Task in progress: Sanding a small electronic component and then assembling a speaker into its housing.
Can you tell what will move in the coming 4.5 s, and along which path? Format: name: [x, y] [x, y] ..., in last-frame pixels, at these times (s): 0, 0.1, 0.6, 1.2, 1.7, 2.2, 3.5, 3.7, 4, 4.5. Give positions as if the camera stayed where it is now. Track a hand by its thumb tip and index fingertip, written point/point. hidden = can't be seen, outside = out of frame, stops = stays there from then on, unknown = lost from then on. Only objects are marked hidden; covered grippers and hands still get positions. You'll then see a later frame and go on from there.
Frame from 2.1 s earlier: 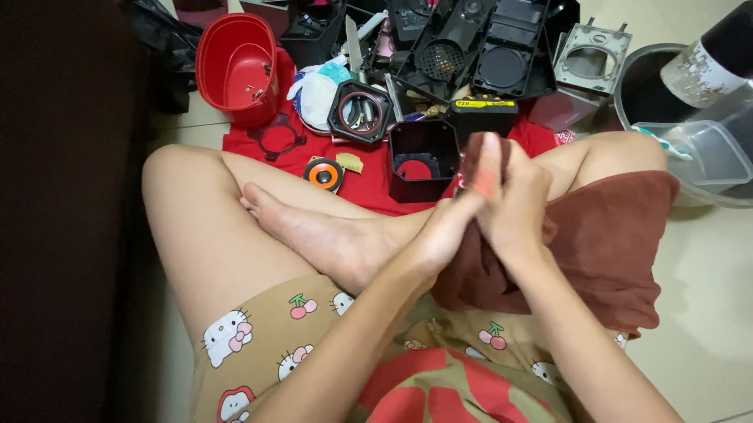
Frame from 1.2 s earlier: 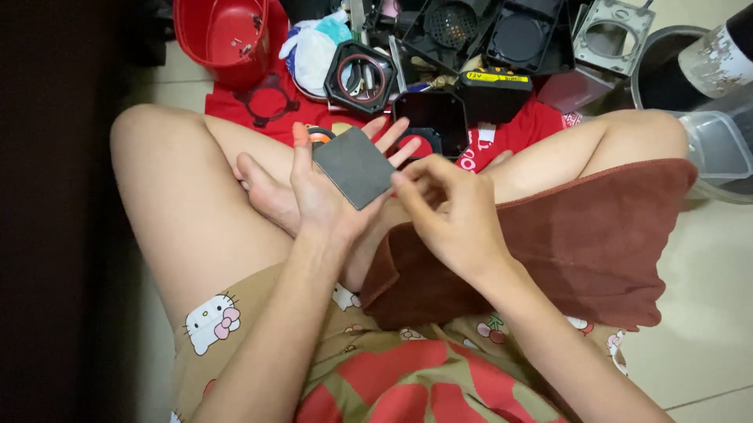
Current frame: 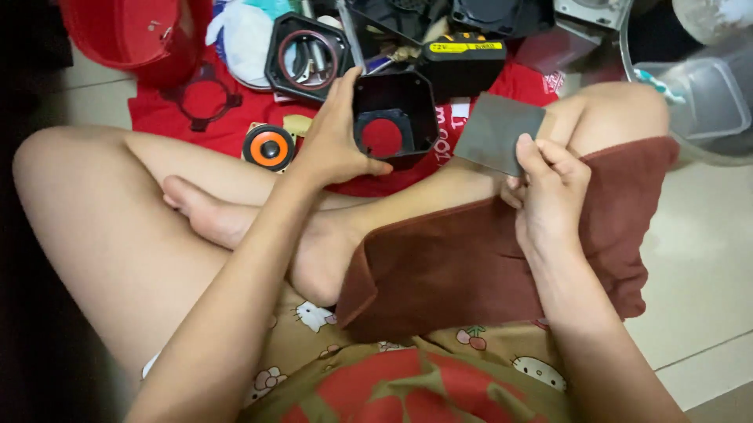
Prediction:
dark gray square plate: [500, 134] [503, 136] [525, 140] [524, 142] [511, 142] [458, 103] [434, 94] [436, 93] [441, 91] [436, 101]
black speaker housing: [393, 116] [399, 126] [405, 132] [386, 119] [398, 145] [397, 132] stops
left hand: [387, 169]/[361, 66] [391, 172]/[370, 78] [407, 171]/[362, 88] [408, 166]/[334, 97] [372, 196]/[375, 77] [412, 188]/[370, 93] stops
right hand: [526, 139]/[521, 157] [530, 139]/[527, 161] [552, 143]/[555, 176] [551, 142]/[559, 179] [534, 142]/[526, 160] [476, 104]/[477, 127] [451, 101]/[460, 119] [457, 99]/[463, 123] [460, 94]/[472, 121] [453, 106]/[468, 135]

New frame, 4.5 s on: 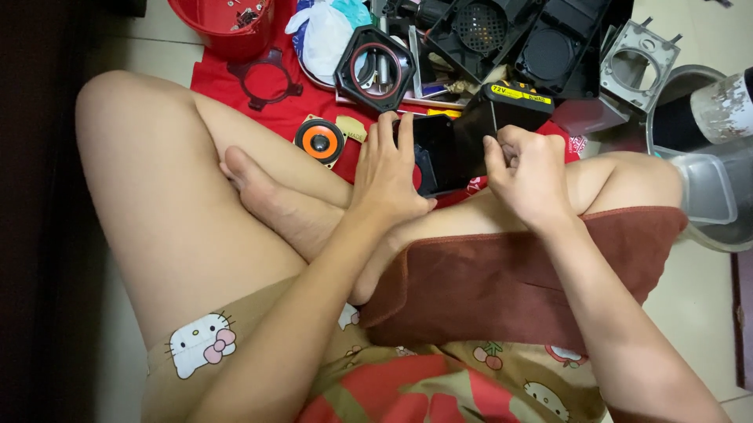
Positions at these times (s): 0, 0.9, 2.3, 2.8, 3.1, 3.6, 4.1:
dark gray square plate: [475, 133] [467, 146] [467, 154] stops
orange-coned speaker driver: [320, 142] [320, 142] [320, 142] [336, 136] [335, 142] [364, 119] [447, 169]
left hand: [431, 202]/[408, 114] [428, 206]/[410, 114] [436, 210]/[409, 102] [352, 149]/[308, 105] [334, 165]/[310, 129] [393, 143]/[327, 104] [473, 219]/[435, 130]
right hand: [490, 140]/[501, 170] [471, 152]/[473, 162] [482, 121]/[483, 129] [539, 112]/[504, 159] [525, 121]/[505, 135] [499, 132]/[484, 144] [459, 162]/[444, 157]

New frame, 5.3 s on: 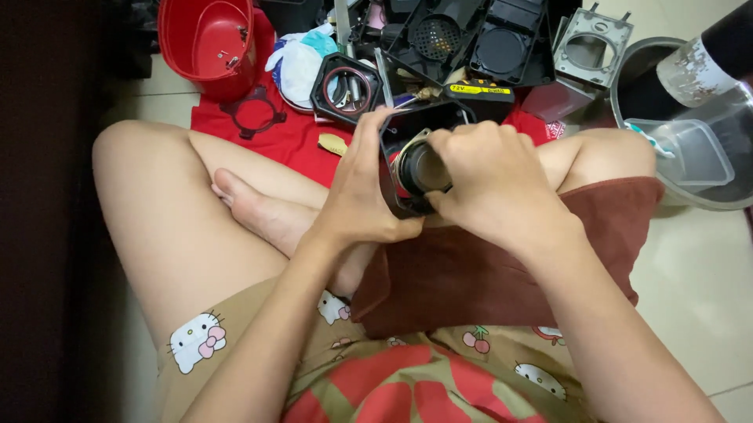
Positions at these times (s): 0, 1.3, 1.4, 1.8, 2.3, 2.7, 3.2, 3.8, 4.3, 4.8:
dark gray square plate: hidden hidden hidden hidden hidden [436, 149] [454, 127] [457, 131] [465, 129] [479, 140]
black speaker housing: [424, 155] [430, 163] [430, 163] [426, 165] [425, 164] [402, 157] [413, 134] [414, 136] [418, 137] [433, 145]
orange-coned speaker driver: [420, 167] [407, 169] [407, 169] [404, 171] [403, 170] [385, 175] [393, 156] [398, 161] [406, 160] [416, 161]
left hand: [428, 215]/[398, 110] [446, 220]/[408, 116] [445, 220]/[407, 116] [444, 224]/[400, 117] [444, 221]/[402, 115] [416, 208]/[368, 110] [428, 198]/[377, 66] [429, 204]/[378, 75] [436, 210]/[377, 76] [449, 221]/[398, 81]
right hand: [442, 195]/[451, 163] [424, 185]/[422, 166] [425, 186]/[422, 167] [421, 189]/[419, 170] [422, 188]/[420, 167] [486, 118]/[482, 96] [474, 167]/[455, 129] [474, 174]/[460, 139] [478, 176]/[476, 139] [490, 187]/[491, 145]

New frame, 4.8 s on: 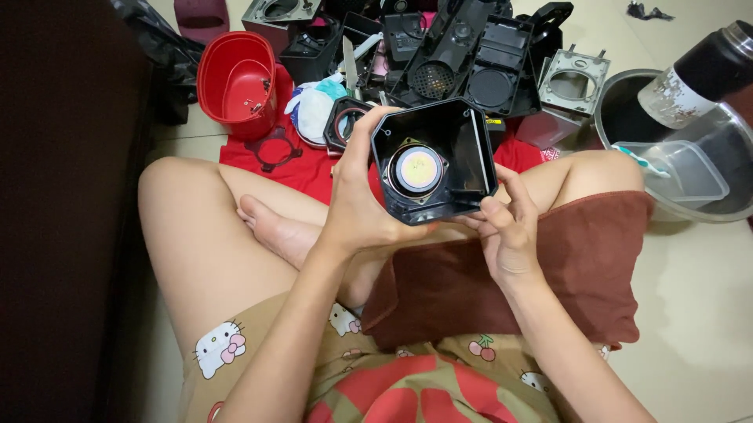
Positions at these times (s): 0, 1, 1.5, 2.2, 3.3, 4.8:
dark gray square plate: [471, 154] hidden hidden hidden [438, 162] [436, 171]
black speaker housing: [433, 161] [412, 199] [411, 200] [412, 201] [399, 168] [398, 175]
orange-coned speaker driver: [415, 170] [397, 214] [398, 215] [399, 217] [384, 183] [386, 194]
left hand: [448, 223]/[399, 108] [423, 250]/[394, 157] [421, 251]/[392, 158] [422, 251]/[394, 159] [417, 222]/[371, 114] [411, 234]/[369, 123]
right hand: [488, 199]/[489, 164] [408, 230]/[411, 206] [415, 234]/[415, 209] [418, 230]/[413, 210] [450, 189]/[449, 154] [450, 204]/[452, 161]

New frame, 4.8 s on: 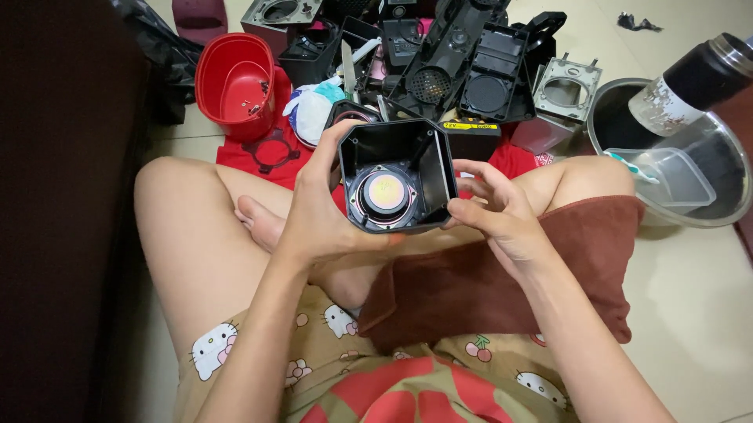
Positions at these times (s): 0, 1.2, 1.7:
dark gray square plate: [435, 172] [416, 163] [395, 155]
black speaker housing: [397, 175] [396, 168] [377, 165]
orange-coned speaker driver: [385, 194] [385, 180] [369, 175]
left hand: [410, 234]/[368, 122] [404, 209]/[380, 139] [340, 188]/[320, 136]
right hand: [448, 204]/[450, 162] [438, 190]/[441, 187] [450, 149]/[419, 189]

